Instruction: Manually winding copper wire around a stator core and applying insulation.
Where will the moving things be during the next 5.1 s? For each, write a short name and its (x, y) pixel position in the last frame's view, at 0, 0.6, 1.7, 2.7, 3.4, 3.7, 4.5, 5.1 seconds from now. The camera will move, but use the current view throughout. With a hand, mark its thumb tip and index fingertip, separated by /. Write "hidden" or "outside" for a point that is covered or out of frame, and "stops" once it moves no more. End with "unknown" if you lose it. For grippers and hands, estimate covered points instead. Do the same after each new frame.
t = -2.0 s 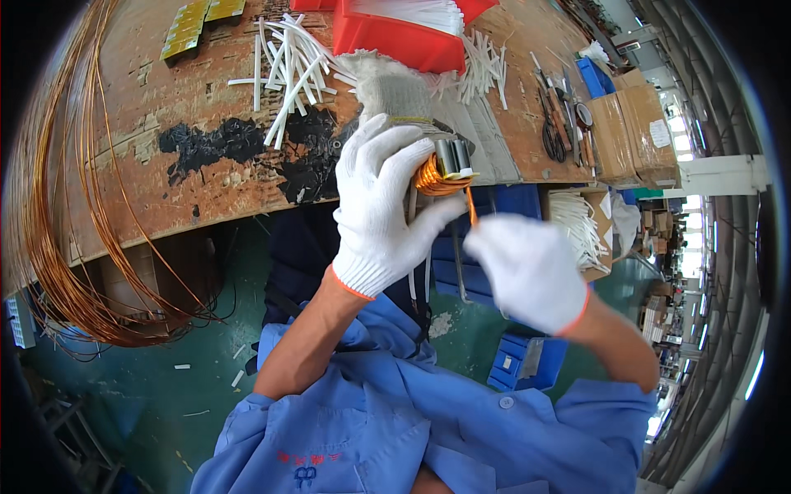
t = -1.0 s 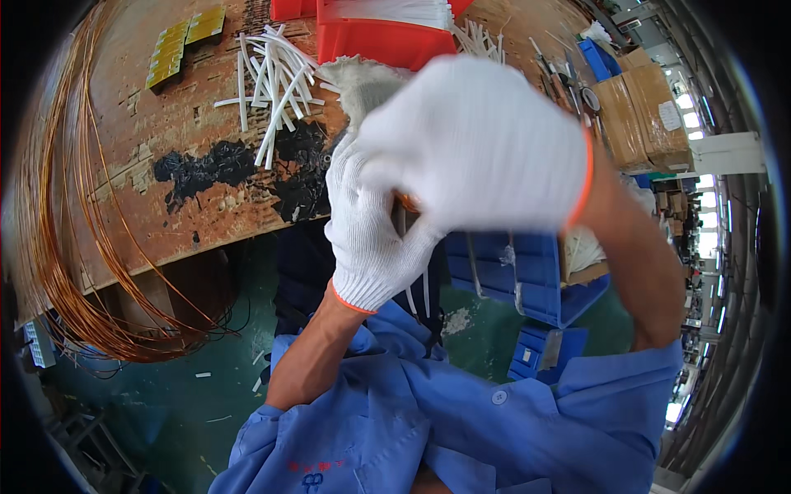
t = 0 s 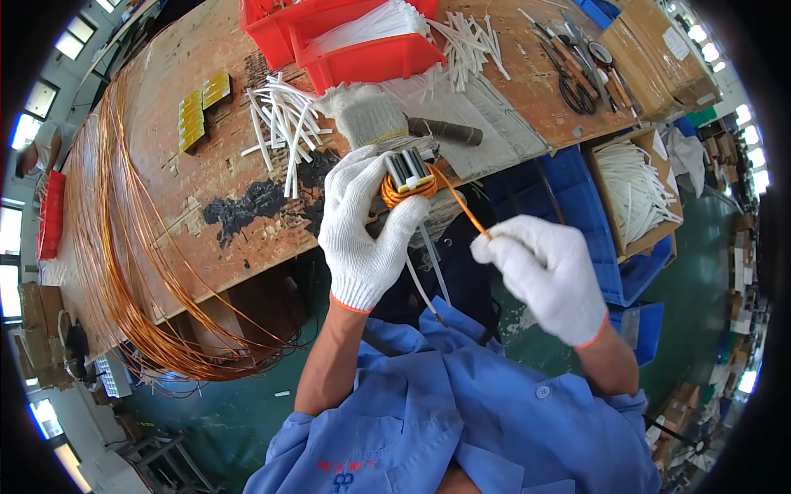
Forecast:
coiled copper wire with free end: (455, 198) (455, 209) (428, 220) (457, 208) (491, 217) (501, 221) (504, 225) (497, 225)
long white insulating sleeve: hidden hidden hidden (599, 283) (580, 329) (590, 335) (582, 316) (571, 316)
left hand: (421, 204)/(389, 160) (412, 199)/(389, 159) (468, 321)/(494, 308) (501, 287)/(532, 277) (529, 296)/(552, 284) (554, 299)/(563, 294) (554, 302)/(562, 295) (549, 304)/(556, 298)
right hand: (492, 247)/(482, 252) (487, 256)/(473, 249) (528, 196)/(515, 207) (577, 277)/(582, 262) (558, 309)/(569, 297) (562, 321)/(574, 299) (572, 320)/(576, 298) (560, 324)/(570, 305)

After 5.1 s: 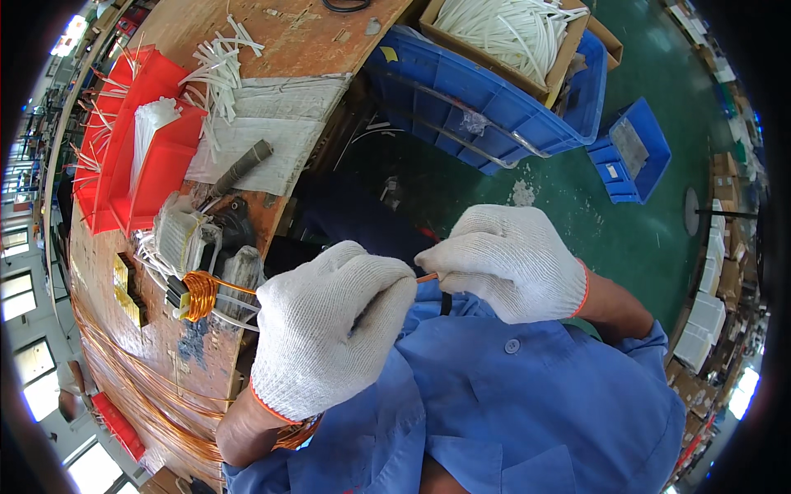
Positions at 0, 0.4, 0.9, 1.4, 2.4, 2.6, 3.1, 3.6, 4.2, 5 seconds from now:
coiled copper wire with free end: (242, 289) (242, 287) (365, 276) (368, 291) (247, 288) (248, 287) (248, 289) (250, 289) (253, 289) (231, 289)
long white insulating sleeve: (445, 274) (426, 274) (441, 260) (457, 246) (445, 267) (447, 264) (447, 262) (431, 273) (425, 276) (425, 310)
left hand: (393, 289)/(398, 276) (406, 282)/(396, 242) (330, 295)/(332, 274) (333, 314)/(340, 292) (399, 284)/(411, 264) (402, 284)/(416, 261) (406, 283)/(417, 260) (401, 287)/(403, 271) (388, 289)/(395, 273) (377, 309)/(376, 298)
right hand: (438, 290)/(427, 268) (427, 292)/(416, 258) (425, 272)/(411, 246) (423, 267)/(423, 225) (440, 283)/(436, 256) (441, 281)/(439, 253) (441, 280)/(437, 250) (441, 279)/(423, 263) (438, 280)/(421, 272) (422, 304)/(396, 295)

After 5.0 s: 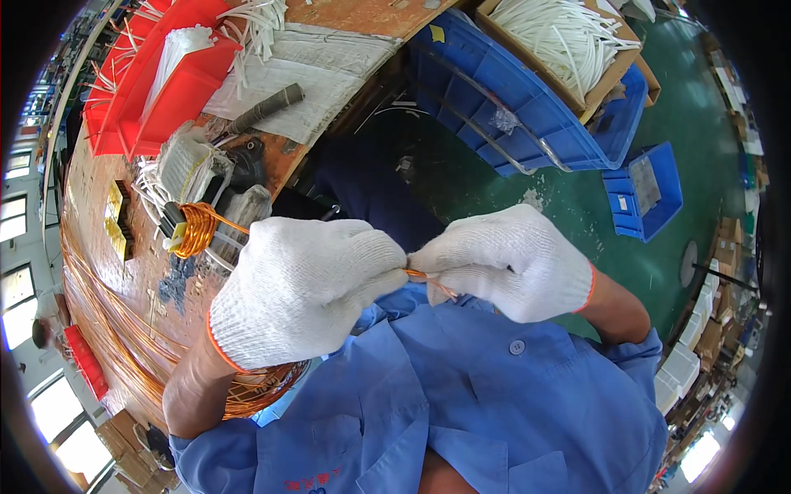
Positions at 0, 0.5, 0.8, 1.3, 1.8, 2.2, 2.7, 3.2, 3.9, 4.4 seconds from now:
coiled copper wire with free end: (235, 226) (235, 218) (220, 211) (222, 214) (292, 240) (231, 220) (209, 213) (201, 218) (221, 226) (216, 229)
long white insulating sleeve: (442, 288) hidden hidden hidden (458, 318) (373, 307) (227, 205) (306, 303) (231, 228) (224, 242)
white sleeved wire lead: (220, 261) (220, 261) (220, 261) (220, 261) (220, 261) (220, 261) (220, 261) (220, 261) (224, 278) (197, 213)
left hand: (391, 277)/(393, 265) (365, 255)/(376, 242) (312, 256)/(328, 236) (313, 262)/(332, 235) (232, 238)/(245, 200) (229, 240)/(191, 188) (242, 235)/(214, 188) (223, 239)/(207, 183) (220, 276)/(176, 217) (230, 245)/(173, 187)
right hand: (440, 280)/(415, 266) (424, 244)/(425, 236) (395, 249)/(392, 239) (393, 248)/(394, 257) (361, 268)/(371, 292) (265, 246)/(283, 275) (237, 216)/(256, 248) (224, 224)/(232, 263) (259, 286)/(260, 267) (246, 178)/(231, 175)

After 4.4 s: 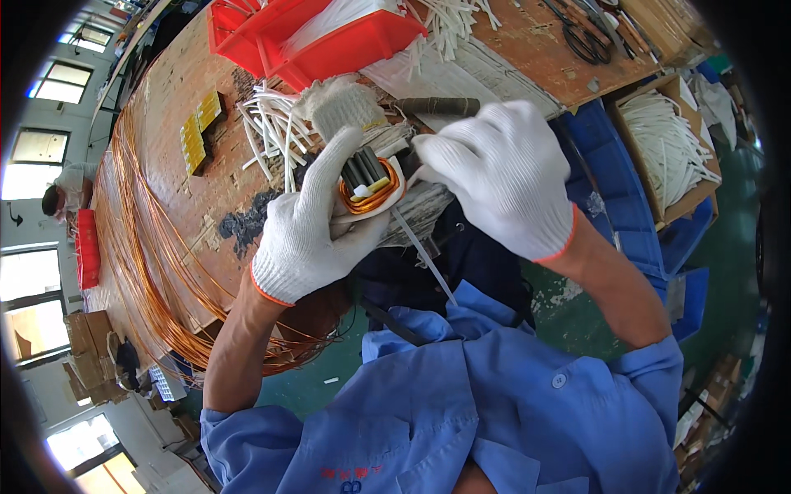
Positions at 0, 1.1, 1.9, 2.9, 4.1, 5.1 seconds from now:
copper-wound core with yellow plate: (367, 180) (367, 180) (367, 180) (378, 176) (305, 387) (323, 357)
coiled copper wire with free end: (379, 195) (366, 188) (363, 189) (386, 191) (321, 386) (343, 350)
long white insulating sleeve: (373, 211) (358, 214) (360, 211) (368, 207) (277, 316) hidden
white sleeved wire lead: (414, 177) (492, 160) hidden (472, 196) hidden hidden
translucent cable tie: (424, 256) (372, 177) hidden (399, 201) hidden hidden
left hand: (370, 216)/(348, 129) (383, 222)/(362, 126) (386, 215)/(360, 131) (376, 221)/(356, 133) (363, 394)/(233, 344) (366, 374)/(280, 297)
right hand: (443, 167)/(436, 156) (361, 206)/(384, 197) (346, 126)/(341, 133) (417, 228)/(400, 240) (347, 378)/(325, 303) (335, 363)/(331, 289)

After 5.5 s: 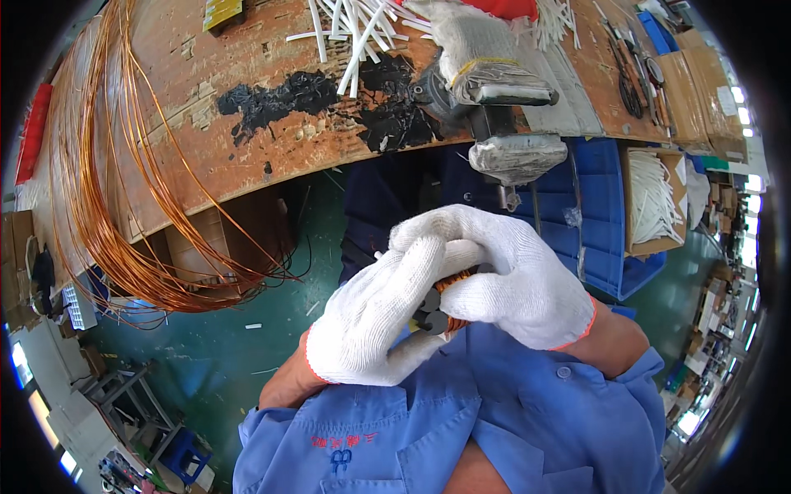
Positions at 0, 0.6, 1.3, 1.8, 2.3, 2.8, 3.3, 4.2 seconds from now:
copper-wound core with yellow plate: (442, 303) (407, 127) hidden hidden hidden hidden hidden hidden
coiled copper wire with free end: (455, 284) (403, 138) hidden hidden hidden hidden hidden hidden
metal vise handle: (509, 198) (509, 198) (509, 198) (509, 198) (546, 189) (460, 213) (515, 215) (541, 193)
bare core with yellow plate: (222, 12) (222, 12) (222, 12) (215, 3) (459, 36) (529, 94) (531, 103) (528, 103)
left hand: (449, 332)/(450, 224) (451, 218)/(357, 92) (254, 93)/(241, 55) (216, 38)/(216, 2) (446, 24)/outside (507, 119)/(495, 56) (512, 122)/(490, 55) (498, 126)/(491, 60)
right hand: (458, 305)/(402, 243) (461, 202)/(441, 188) outside (486, 29)/outside (517, 212)/(519, 172) (481, 220)/(436, 184) (517, 289)/(514, 248) (496, 215)/(512, 172)

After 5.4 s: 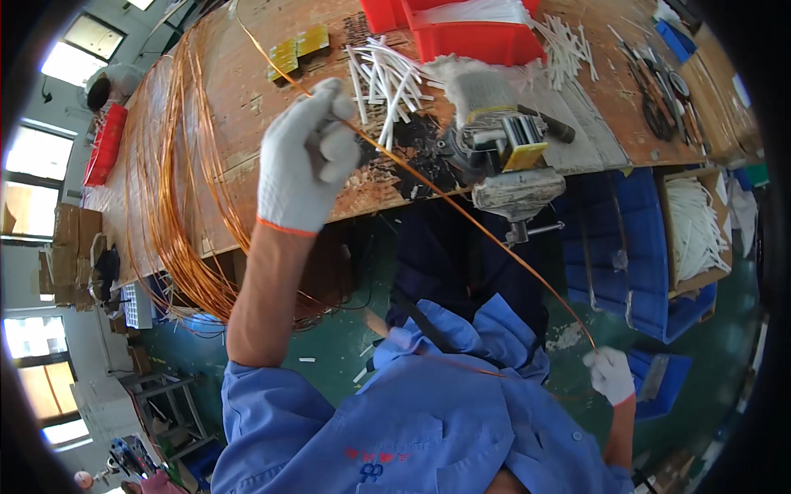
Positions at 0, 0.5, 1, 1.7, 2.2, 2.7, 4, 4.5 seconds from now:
long copper wire strand: (445, 198) (454, 226) (471, 242) (498, 324) (532, 280) (527, 283) (506, 295) (497, 295)
short white insulating sleeve: hidden hidden hidden (391, 117) (372, 210) (461, 253) (485, 295) (483, 297)
left hand: (325, 88)/(346, 83) (452, 201)/(467, 204) (341, 181)/(369, 183) (369, 141)/(387, 126) (382, 163)/(387, 157) (458, 260)/(463, 259) (483, 307)/(491, 297) (479, 305)/(487, 303)
right hand: (594, 371)/(587, 378) (528, 323)/(554, 284) (539, 335)/(547, 310) (516, 329)/(513, 292) (557, 296)/(549, 277) (533, 300)/(524, 273) (510, 304)/(506, 286) (504, 305)/(501, 285)

